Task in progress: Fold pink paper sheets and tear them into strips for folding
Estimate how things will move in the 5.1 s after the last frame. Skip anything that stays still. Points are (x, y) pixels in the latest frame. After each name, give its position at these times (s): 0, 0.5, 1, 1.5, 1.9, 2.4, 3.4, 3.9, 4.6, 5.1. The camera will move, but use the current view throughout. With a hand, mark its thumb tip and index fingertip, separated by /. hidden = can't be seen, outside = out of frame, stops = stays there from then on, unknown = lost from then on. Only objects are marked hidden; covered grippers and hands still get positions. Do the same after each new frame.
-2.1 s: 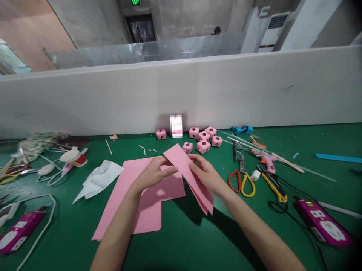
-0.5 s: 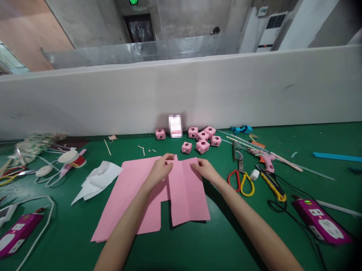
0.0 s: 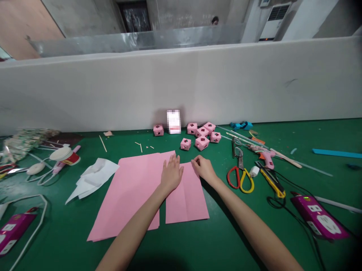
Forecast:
pink paper sheet / strip: (186, 193) (185, 194) (185, 194) (185, 192) (187, 186) (186, 186) (188, 180) (194, 179) (195, 181) (197, 180)
left hand: (182, 167)/(179, 157) (179, 164)/(177, 154) (179, 164)/(177, 154) (180, 164)/(177, 154) (181, 171)/(180, 160) (183, 173)/(184, 162) (183, 176)/(182, 164) (183, 176)/(182, 163) (184, 189)/(185, 175) (183, 190)/(186, 175)
right hand: (193, 161)/(193, 163) (193, 162)/(192, 160) (194, 163)/(193, 161) (194, 164)/(195, 161) (197, 167)/(200, 158) (198, 168)/(198, 162) (198, 169)/(200, 162) (200, 171)/(201, 164) (203, 181)/(202, 173) (203, 185)/(205, 175)

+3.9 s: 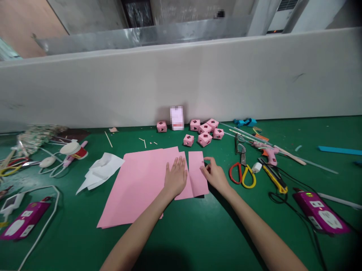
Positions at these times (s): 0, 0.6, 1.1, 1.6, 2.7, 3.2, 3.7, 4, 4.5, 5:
pink paper sheet / strip: (197, 174) (197, 175) (200, 175) (200, 174) (204, 175) (204, 175) (204, 175) (211, 186) (208, 179) (207, 178)
pink paper strip: (181, 177) (180, 174) (183, 173) (184, 171) (186, 172) (186, 173) (195, 162) (202, 173) stops
left hand: (185, 170)/(185, 159) (187, 183)/(188, 170) (186, 183)/(188, 170) (188, 191)/(191, 175) (194, 197)/(194, 190) (194, 197)/(195, 191) (196, 190)/(198, 185) (209, 196)/(208, 192) (211, 203)/(205, 184) (211, 204)/(210, 188)
right hand: (202, 166)/(204, 159) (205, 175)/(205, 168) (205, 179)/(207, 170) (209, 186)/(208, 175) unknown

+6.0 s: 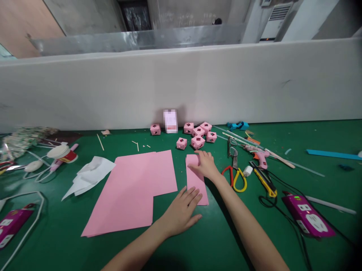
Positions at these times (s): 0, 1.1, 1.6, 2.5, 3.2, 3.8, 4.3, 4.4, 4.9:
pink paper sheet / strip: (197, 180) (208, 177) (207, 173) stops
pink paper strip: (196, 180) (208, 177) (207, 173) stops
square pink paper sheet: (158, 173) (158, 173) (161, 173) (174, 170) (170, 176) (170, 175) (169, 176) (168, 177) (166, 182)
left hand: (202, 217)/(204, 197) (180, 187)/(171, 171) (178, 186)/(176, 172) (169, 177)/(169, 167) (150, 164)/(160, 161) (163, 177)/(157, 159) (162, 171)/(157, 161) (161, 169)/(159, 161) (168, 174)/(166, 162)
right hand: (190, 164)/(194, 152) (204, 155)/(205, 145) (179, 165)/(179, 160) (183, 165)/(183, 164) (179, 172)/(179, 163) (180, 172)/(181, 161) (179, 164)/(172, 159) (177, 166)/(170, 160) (165, 187)/(167, 162)

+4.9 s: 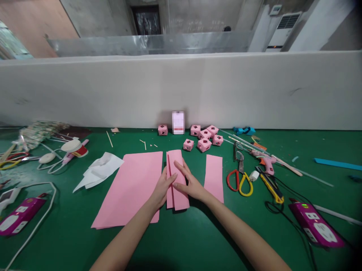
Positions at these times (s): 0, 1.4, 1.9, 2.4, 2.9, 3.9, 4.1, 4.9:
square pink paper sheet: (177, 180) (193, 180) (201, 188) (203, 189) (205, 194) (209, 182) (209, 182) (205, 186)
left hand: (177, 173)/(174, 161) (186, 171)/(188, 168) (191, 168)/(197, 159) (192, 164)/(196, 157) (194, 164)/(199, 158) (201, 164)/(202, 163) (200, 165)/(203, 165) (196, 160)/(196, 162)
right hand: (174, 185)/(176, 162) (195, 166)/(194, 158) (198, 177)/(198, 168) (198, 175)/(197, 164) (197, 174)/(195, 169) (202, 168)/(201, 167) (204, 169)/(203, 166) (215, 159)/(211, 161)

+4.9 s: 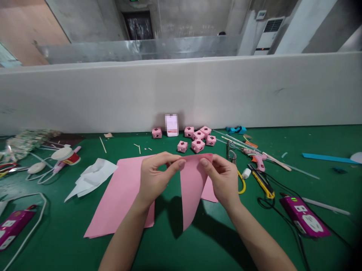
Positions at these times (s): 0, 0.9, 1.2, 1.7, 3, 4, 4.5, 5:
square pink paper sheet: (193, 186) (189, 182) (190, 186) (196, 187) (198, 186) (191, 176) (196, 175) (195, 173)
left hand: (184, 161)/(184, 163) (178, 156)/(178, 158) (178, 155)/(177, 158) (186, 161)/(185, 164) (187, 162)/(184, 166) (178, 154)/(172, 161) (186, 163)/(180, 167) (185, 160)/(182, 167)
right hand: (201, 159)/(199, 161) (196, 158)/(194, 163) (196, 157)/(195, 163) (208, 155)/(203, 161) (198, 153)/(196, 159) (193, 155)/(192, 159) (196, 154)/(194, 158) (198, 152)/(195, 155)

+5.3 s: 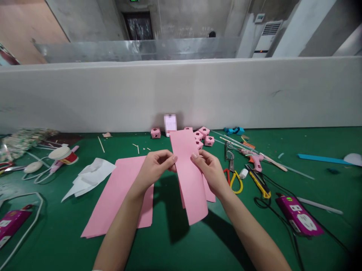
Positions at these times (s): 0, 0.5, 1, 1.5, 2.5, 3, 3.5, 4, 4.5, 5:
square pink paper sheet: (189, 175) (191, 169) (186, 159) (187, 159) (185, 160) (184, 161) (177, 155) (180, 154) (176, 153) (177, 148)
left hand: (179, 156)/(177, 165) (182, 160)/(179, 166) (175, 151)/(173, 159) (176, 152)/(174, 160) (178, 164)/(171, 174) (178, 166)/(171, 174) (174, 158)/(166, 169) (179, 169)/(178, 175) (178, 165)/(169, 175) (182, 166)/(174, 182)
right hand: (193, 154)/(191, 157) (197, 153)/(194, 153) (193, 157)/(191, 154) (193, 156)/(191, 154) (186, 169)/(181, 163) (186, 169)/(182, 167) (187, 164)/(188, 169) (190, 164)/(187, 166) (187, 165)/(185, 163) (193, 161)/(190, 149)

